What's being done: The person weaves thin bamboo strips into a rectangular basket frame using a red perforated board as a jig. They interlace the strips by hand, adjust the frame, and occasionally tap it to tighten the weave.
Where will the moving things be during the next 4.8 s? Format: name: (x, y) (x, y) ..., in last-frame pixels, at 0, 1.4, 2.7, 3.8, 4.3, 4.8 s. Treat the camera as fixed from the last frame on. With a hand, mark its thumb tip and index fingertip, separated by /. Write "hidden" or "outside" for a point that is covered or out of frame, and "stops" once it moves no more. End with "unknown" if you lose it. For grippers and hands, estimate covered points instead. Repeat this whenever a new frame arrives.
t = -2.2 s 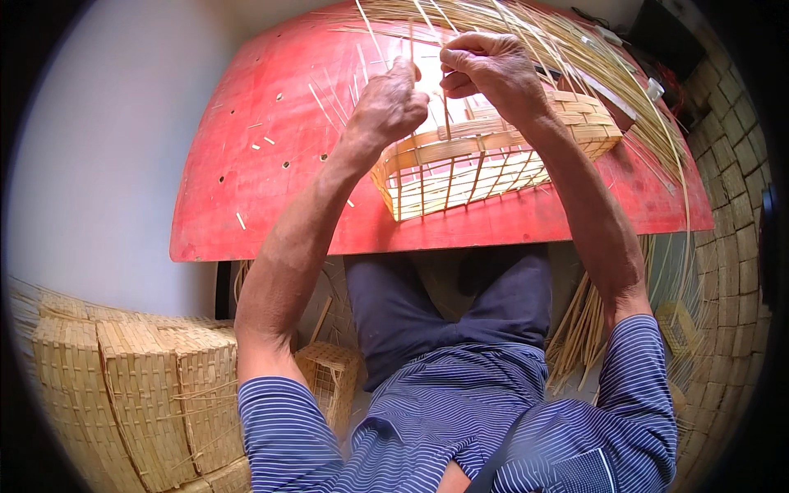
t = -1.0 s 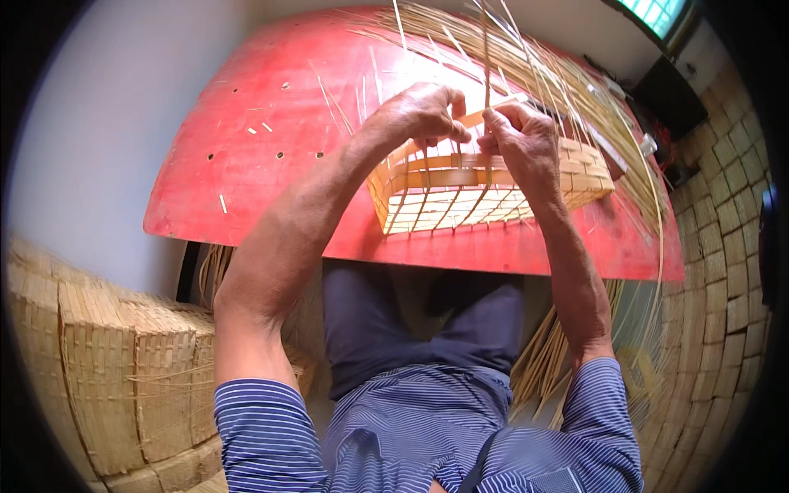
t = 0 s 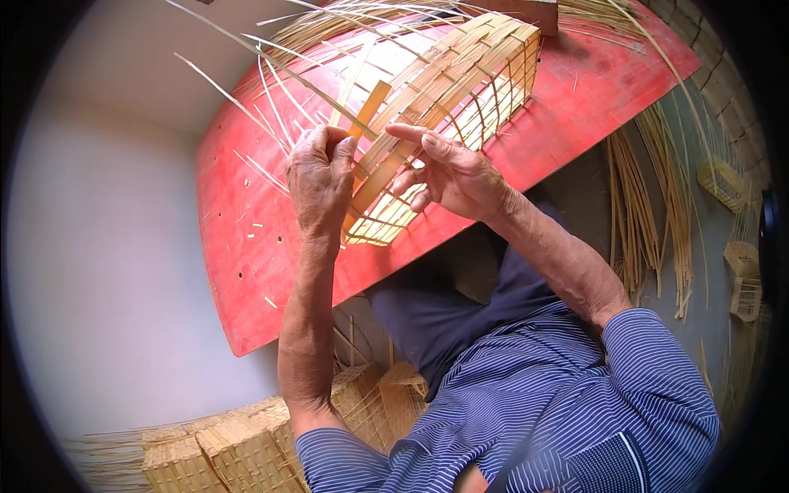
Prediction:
partly woven rectangular bamboo basket: (434, 121) (441, 122) (398, 161) (385, 171) stops
left hand: (348, 139)/(344, 140) (394, 142)/(371, 121) (324, 186)/(335, 202) (319, 209)/(328, 213) (341, 212)/(345, 228) (338, 222)/(338, 234)
right hand: (429, 136)/(386, 135) (420, 142)/(382, 137) (416, 196)/(393, 142) (391, 208)/(337, 179) (384, 216)/(329, 190) (384, 219)/(334, 195)

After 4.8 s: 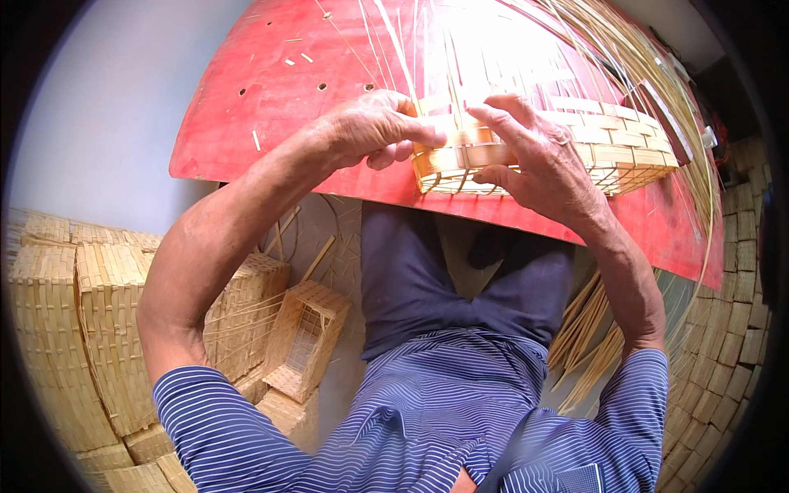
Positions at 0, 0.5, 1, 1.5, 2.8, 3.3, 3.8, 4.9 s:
partly woven rectangular bamboo basket: (538, 148) (541, 146) (545, 144) (551, 150) (548, 156) (549, 159) stops
left hand: (449, 136)/(424, 142) (417, 83)/(407, 82) (450, 73)/(452, 69) (466, 78)/(480, 72) (502, 87)/(485, 92) (524, 93)/(488, 89) (520, 84)/(491, 86) (490, 93)/(465, 81)
right hand: (487, 173)/(475, 112) (486, 159)/(480, 104) outside/(509, 9) outside/(454, 7) (596, 59)/(563, 62) (579, 27)/(568, 32) (605, 55)/(592, 50) (587, 35)/(567, 38)

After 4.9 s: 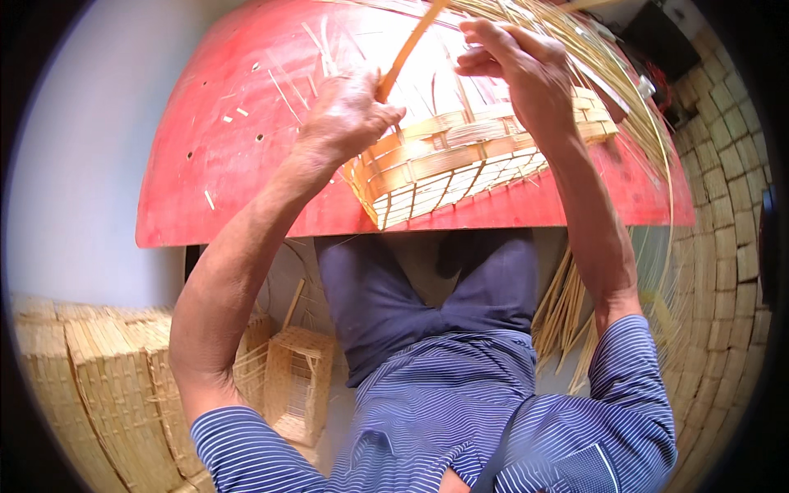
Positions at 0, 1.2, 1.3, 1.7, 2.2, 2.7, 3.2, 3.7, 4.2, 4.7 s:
partly woven rectangular bamboo basket: (469, 158) (473, 146) (481, 140) (481, 139) (481, 140) (479, 145) (475, 142) (479, 152) stops
left hand: (405, 107)/(380, 101) (422, 107)/(418, 61) (443, 106)/(434, 76) (450, 93)/(425, 90) (450, 100)/(434, 102) (439, 95)/(430, 89) (438, 102)/(430, 94) (480, 145)/(451, 105) (480, 179)/(473, 111) (481, 183)/(473, 105)
right hand: (478, 24)/(464, 33) (457, 70)/(477, 77) (453, 40)/(468, 52) (475, 14)/(466, 32) (503, 47)/(504, 52) (493, 70)/(498, 71) (483, 77)/(484, 72) (501, 93)/(505, 95) (495, 98)/(511, 98) (457, 88)/(478, 93)

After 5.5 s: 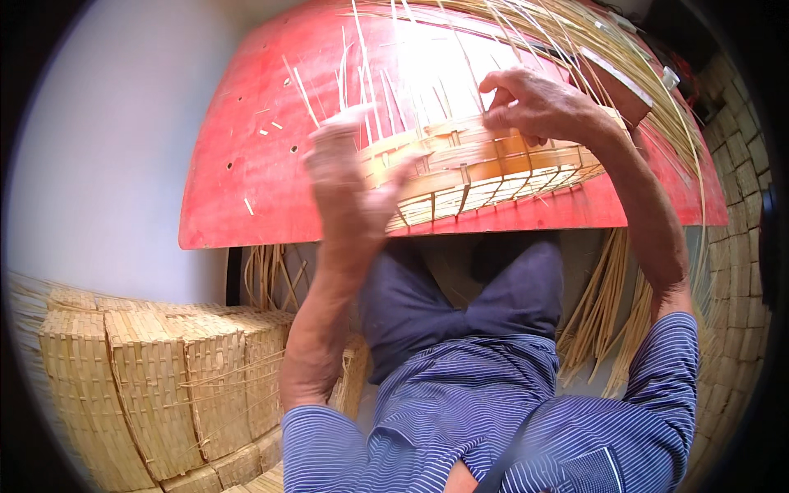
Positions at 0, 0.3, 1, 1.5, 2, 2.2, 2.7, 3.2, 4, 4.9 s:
partly woven rectangular bamboo basket: (481, 166) (472, 184) (462, 163) (454, 150) (454, 161) (454, 158) (457, 163) (462, 165) (456, 167) (456, 157)
left hand: (425, 166)/(381, 118) (369, 215)/(354, 183) (387, 235)/(371, 222) (396, 204)/(371, 201) (386, 202)/(377, 183) (383, 199)/(374, 179) (386, 190)/(379, 196) (387, 189)/(377, 190) (393, 186)/(384, 192) (380, 194)/(377, 173)
right hand: (488, 121)/(491, 100) (510, 171)/(495, 114) (506, 189)/(501, 144) (470, 175)/(475, 154) (468, 167)/(473, 150) (466, 170)/(471, 156) (466, 177)/(469, 162) (532, 174)/(535, 155) (524, 159)/(515, 169) (500, 155)/(522, 160)

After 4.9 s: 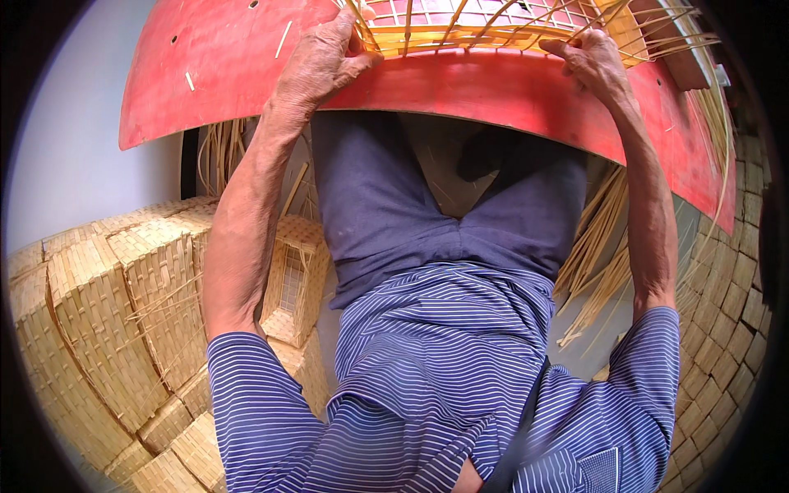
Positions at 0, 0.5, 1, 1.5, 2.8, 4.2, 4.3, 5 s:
partly woven rectangular bamboo basket: (483, 25) (482, 27) (481, 28) (486, 25) (473, 41) (474, 31) (490, 30) outside
left hand: (366, 52)/(365, 26) (359, 52)/(363, 14) (362, 53)/(360, 12) (373, 51)/(352, 9) (379, 60)/(391, 57) (396, 66)/(371, 27) (405, 64)/(385, 26) unknown
right hand: (541, 41)/(566, 58) (540, 37)/(571, 62) (542, 37)/(573, 64) (545, 36)/(572, 60) (557, 31)/(574, 50) (548, 28)/(567, 45) (557, 30)/(574, 46) (661, 5)/(662, 5)

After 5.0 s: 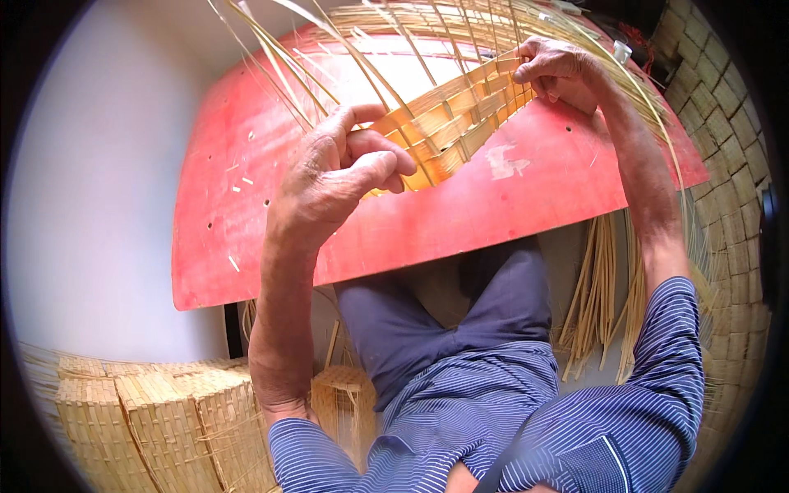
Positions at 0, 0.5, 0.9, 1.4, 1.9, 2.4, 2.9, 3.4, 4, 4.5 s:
partly woven rectangular bamboo basket: (446, 123) (443, 98) (476, 92) (438, 100) (470, 129) (456, 142) (433, 108) (446, 118) (462, 108) (465, 108)
left hand: (388, 151)/(382, 114) (382, 16)/(395, 29) (495, 21)/(491, 34) (473, 60)/(461, 62) (459, 173)/(453, 181) (439, 211)/(435, 207) (389, 178)/(388, 168) (422, 174)/(414, 170) (431, 152)/(433, 164) (436, 161)/(441, 162)
right hand: (519, 78)/(522, 74) (512, 23)/(514, 26) (552, 37)/(527, 47) (509, 75)/(499, 73) (480, 204)/(491, 180) (479, 223)/(484, 208) (453, 191)/(455, 174) (438, 199)/(462, 161) (459, 172)/(473, 146) (467, 171)/(480, 151)

